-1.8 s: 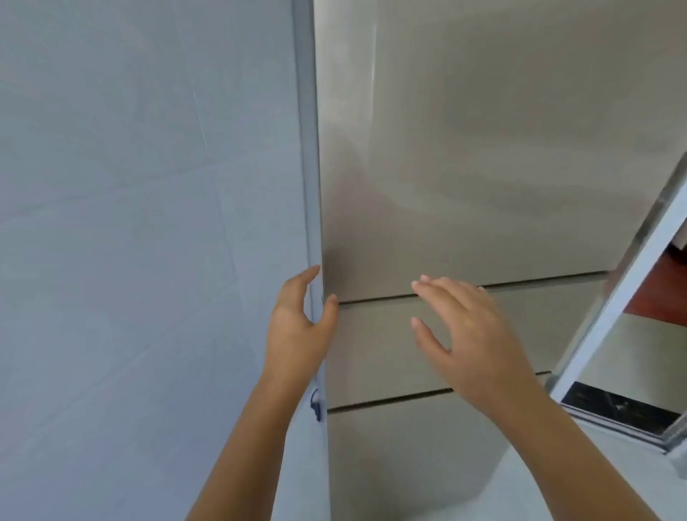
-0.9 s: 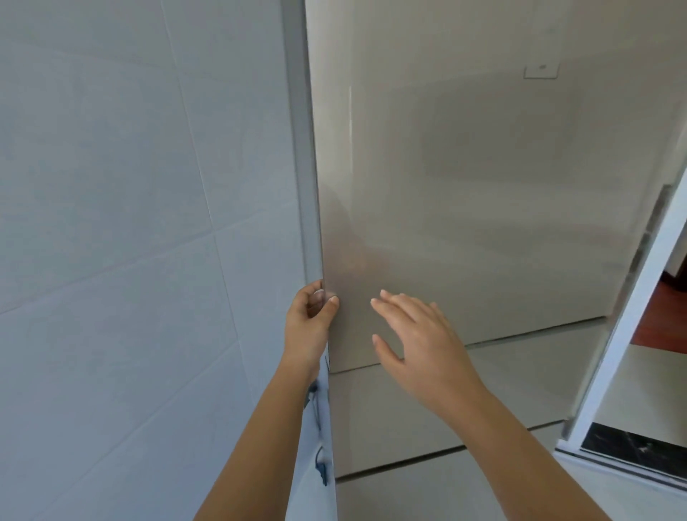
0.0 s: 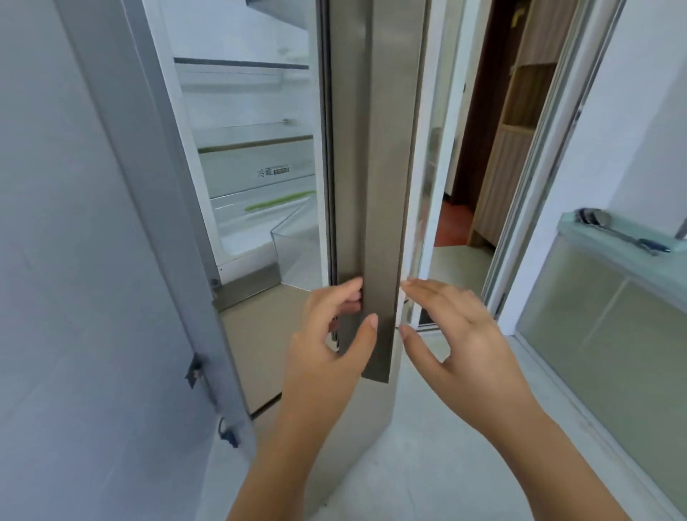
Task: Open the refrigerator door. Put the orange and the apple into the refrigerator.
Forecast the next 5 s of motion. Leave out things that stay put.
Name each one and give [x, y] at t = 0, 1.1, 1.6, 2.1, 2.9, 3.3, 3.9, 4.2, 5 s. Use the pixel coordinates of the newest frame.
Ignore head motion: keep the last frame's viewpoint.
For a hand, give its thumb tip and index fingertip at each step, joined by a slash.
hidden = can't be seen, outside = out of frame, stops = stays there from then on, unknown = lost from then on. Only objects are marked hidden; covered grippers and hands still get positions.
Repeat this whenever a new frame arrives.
beige upper refrigerator door: [381, 161] [504, 158] [540, 138] [591, 97] [557, 95] [542, 106] [632, 140] hidden hidden
left hand: [377, 317]/[370, 276] [370, 295]/[368, 263] [456, 281]/[452, 254] [562, 256]/[557, 234] [589, 240]/[598, 208] [591, 237]/[600, 207] outside outside unknown
right hand: [403, 323]/[399, 282] [401, 289]/[407, 250] [481, 283]/[479, 244] [594, 265]/[599, 240] [619, 226]/[633, 204] [622, 214]/[636, 185] outside outside unknown

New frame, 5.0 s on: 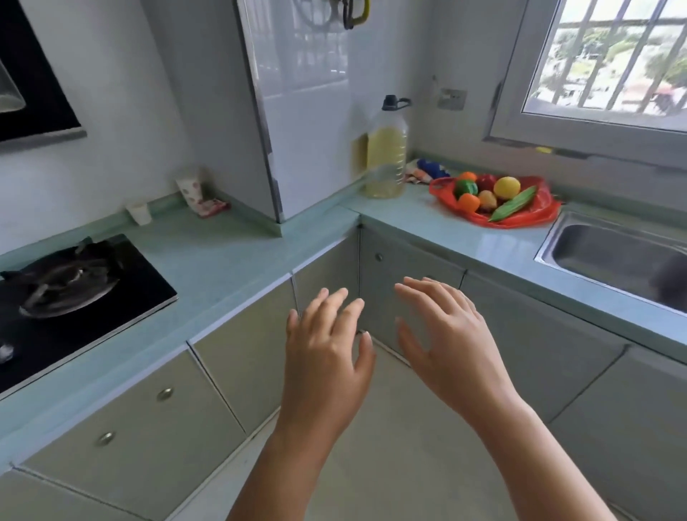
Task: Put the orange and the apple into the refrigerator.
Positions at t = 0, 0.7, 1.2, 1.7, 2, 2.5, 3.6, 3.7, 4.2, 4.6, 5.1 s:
orange: [468, 202] [468, 202] [468, 202] [468, 202] [468, 202] [472, 202] [485, 178] [491, 171] [546, 159] [636, 187] outside
yellow apple: [507, 188] [507, 188] [507, 188] [507, 188] [507, 188] [505, 186] [519, 174] [528, 169] [587, 174] [686, 213] outside
left hand: [363, 330]/[358, 302] [405, 208]/[409, 200] [476, 172]/[476, 166] [474, 174]/[474, 174] [478, 184]/[475, 184] [477, 204]/[472, 197] [492, 182]/[488, 170] [498, 176]/[495, 162] [549, 164]/[558, 153] [632, 199]/[662, 179] outside
right hand: [401, 318]/[395, 289] [432, 202]/[437, 198] [495, 175]/[501, 169] [495, 170]/[500, 172] [499, 183]/[506, 177] [503, 196]/[509, 181] [509, 178]/[530, 164] [516, 172]/[540, 160] [565, 174]/[612, 165] [655, 206]/outside outside

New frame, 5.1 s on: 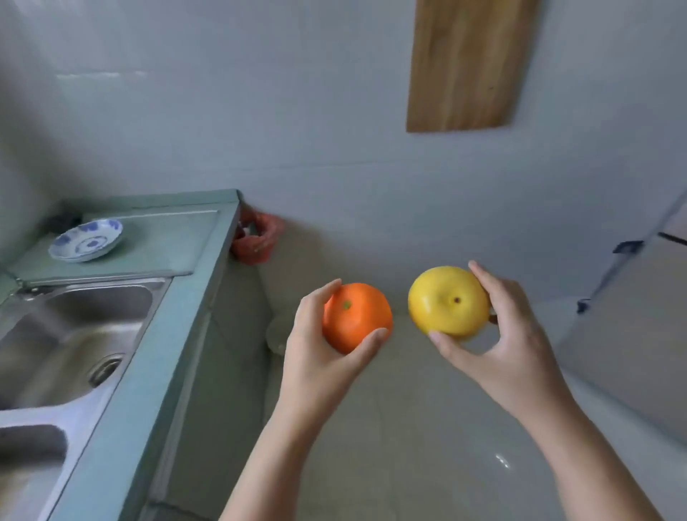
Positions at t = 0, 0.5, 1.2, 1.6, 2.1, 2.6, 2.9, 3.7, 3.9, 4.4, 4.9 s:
orange: [357, 318] [466, 232] [624, 202] outside outside outside outside outside outside outside outside
yellow apple: [449, 303] [542, 227] outside outside outside outside outside outside outside outside outside
left hand: [387, 338]/[347, 279] [482, 241]/[468, 204] [643, 208]/[633, 177] outside outside outside outside outside outside outside outside
right hand: [435, 334]/[466, 261] [513, 246]/[568, 201] [675, 219]/outside outside outside outside outside outside outside outside outside

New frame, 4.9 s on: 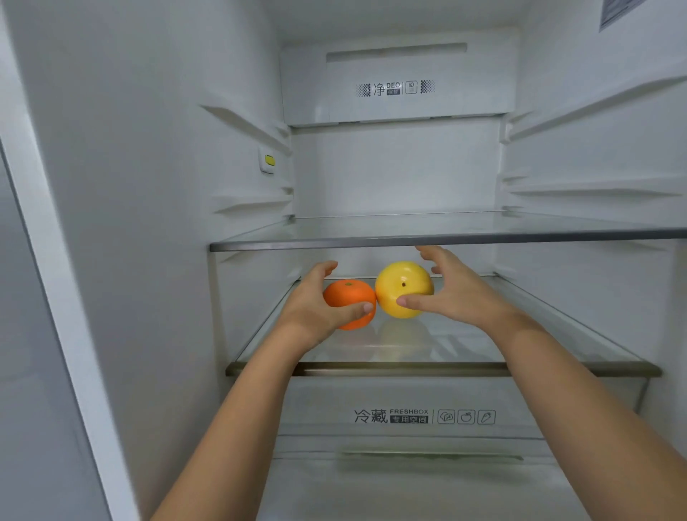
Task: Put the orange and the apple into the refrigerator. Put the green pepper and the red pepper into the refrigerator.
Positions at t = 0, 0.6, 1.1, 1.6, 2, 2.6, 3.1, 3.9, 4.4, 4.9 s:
yellow apple: [404, 289] [418, 300] [415, 294] [415, 294] [415, 294] [415, 294] hidden hidden hidden hidden
left hand: [370, 303]/[338, 258] [374, 323]/[341, 271] [372, 324]/[339, 271] [357, 368]/[342, 323] outside/[285, 478] outside unknown
right hand: [396, 300]/[413, 241] [403, 320]/[426, 258] [409, 316]/[438, 253] [399, 354]/[424, 297] outside/[349, 465] outside unknown

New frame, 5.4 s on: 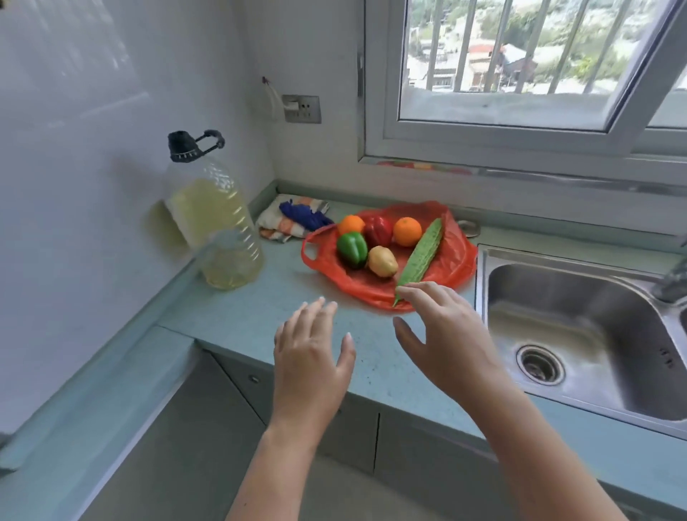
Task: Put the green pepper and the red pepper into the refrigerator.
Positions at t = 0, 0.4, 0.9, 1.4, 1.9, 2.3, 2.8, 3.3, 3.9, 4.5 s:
green bell pepper: [352, 249] [352, 249] [352, 249] [352, 249] [356, 249] [355, 249] [355, 224] [371, 212] [519, 321] hidden
red bell pepper: [378, 231] [378, 231] [378, 231] [378, 231] [373, 230] [375, 229] [389, 215] [419, 221] [598, 389] hidden
left hand: [345, 333]/[331, 306] [328, 281]/[320, 269] [349, 244]/[340, 242] [361, 247]/[348, 227] [365, 258]/[348, 227] [363, 258]/[345, 231] [366, 235]/[345, 206] [377, 234]/[363, 189] [497, 351]/[530, 284] unknown
right hand: [396, 319]/[397, 293] [365, 280]/[367, 259] [373, 239]/[377, 228] [371, 231]/[375, 215] [372, 242]/[371, 216] [371, 244]/[375, 217] [379, 225]/[392, 197] [401, 229]/[432, 196] [546, 373]/[656, 366] unknown

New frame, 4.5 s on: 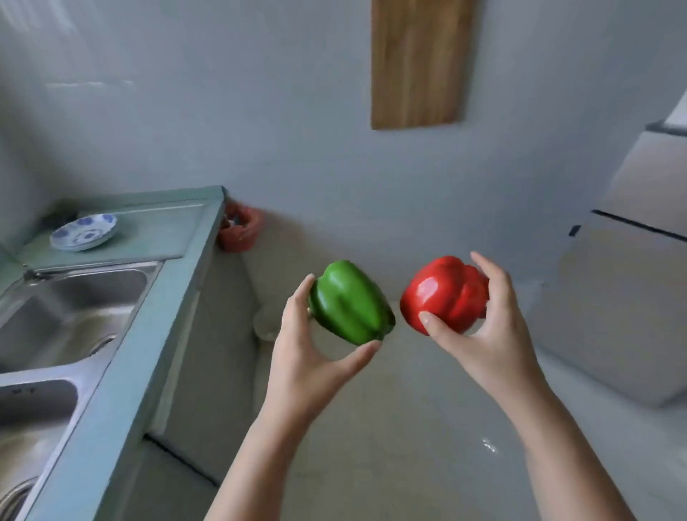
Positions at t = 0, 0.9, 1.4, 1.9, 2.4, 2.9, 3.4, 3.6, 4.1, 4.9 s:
green bell pepper: [351, 303] [657, 185] outside outside outside outside outside outside outside outside
red bell pepper: [443, 297] outside outside outside outside outside outside outside outside outside
left hand: [380, 351]/[321, 272] [675, 208]/[639, 167] outside outside outside outside outside outside outside outside
right hand: [417, 322]/[464, 254] outside outside outside outside outside outside outside outside outside

